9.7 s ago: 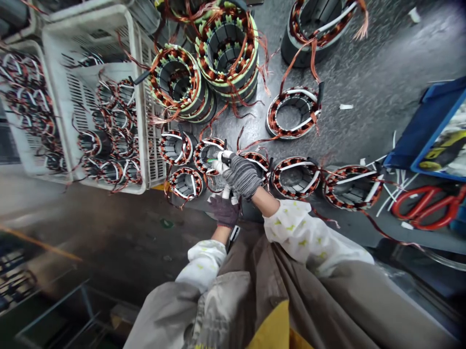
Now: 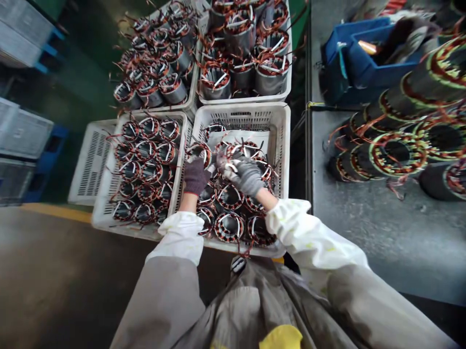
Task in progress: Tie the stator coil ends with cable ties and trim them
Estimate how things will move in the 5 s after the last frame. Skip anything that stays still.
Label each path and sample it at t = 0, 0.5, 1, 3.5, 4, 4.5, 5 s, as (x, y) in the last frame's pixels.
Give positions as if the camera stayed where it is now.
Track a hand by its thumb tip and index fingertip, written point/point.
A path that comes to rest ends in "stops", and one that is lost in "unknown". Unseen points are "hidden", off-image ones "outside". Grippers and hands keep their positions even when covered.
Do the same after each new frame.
copper-wound stator with white leads: (198, 157) (210, 187) hidden hidden hidden hidden hidden
copper-wound stator with white leads: (231, 160) (232, 193) hidden hidden hidden hidden hidden
copper-wound stator with white leads: (448, 180) (448, 180) (448, 180) (222, 133) (216, 145) (224, 141) (224, 141)
copper-wound stator with white leads: hidden outside outside (268, 150) (246, 147) (248, 143) (248, 143)
left hand: (213, 168)/(206, 162) (227, 167)/(222, 164) outside (227, 139)/(222, 137) (228, 151)/(224, 151) unknown
right hand: (224, 173)/(228, 171) (236, 200)/(241, 197) outside/(461, 227) (269, 159)/(267, 157) (237, 160)/(236, 153) (314, 264)/(300, 254) outside

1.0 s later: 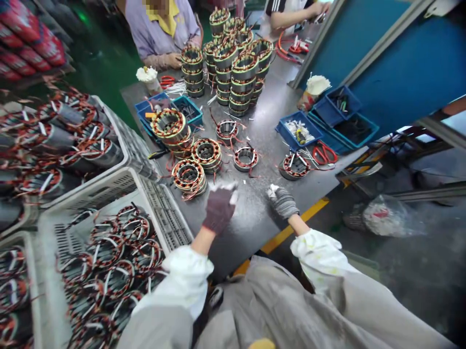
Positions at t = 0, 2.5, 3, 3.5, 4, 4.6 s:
copper-wound stator with white leads: (245, 159) (64, 244) (92, 241) (92, 237) (92, 237) hidden
copper-wound stator with white leads: (294, 166) (117, 229) (122, 225) (121, 220) (121, 220) hidden
left hand: (237, 193)/(239, 185) (60, 253)/(63, 249) (106, 240)/(107, 240) unknown
right hand: (267, 190)/(265, 189) (108, 244)/(118, 236) (116, 244)/(115, 236) (219, 284)/(207, 286) (285, 173)/(278, 168) (285, 178)/(275, 171)

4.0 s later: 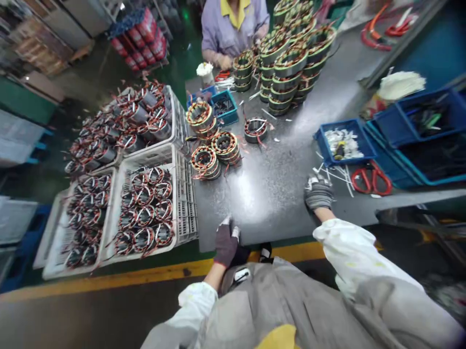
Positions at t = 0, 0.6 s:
left hand: (233, 229)/(231, 217) (262, 132)/(258, 123)

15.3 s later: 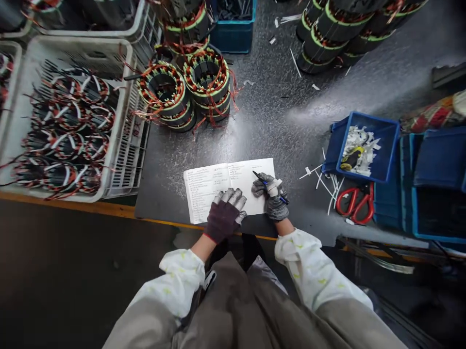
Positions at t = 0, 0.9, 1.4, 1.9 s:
white paper notebook: (229, 189) (240, 193) (231, 180) (231, 178)
blue pen: (270, 187) (278, 194) (280, 185) (282, 176)
left hand: (242, 214)/(245, 199) (241, 209)/(242, 192) (242, 198)/(242, 189) (246, 203)/(241, 192)

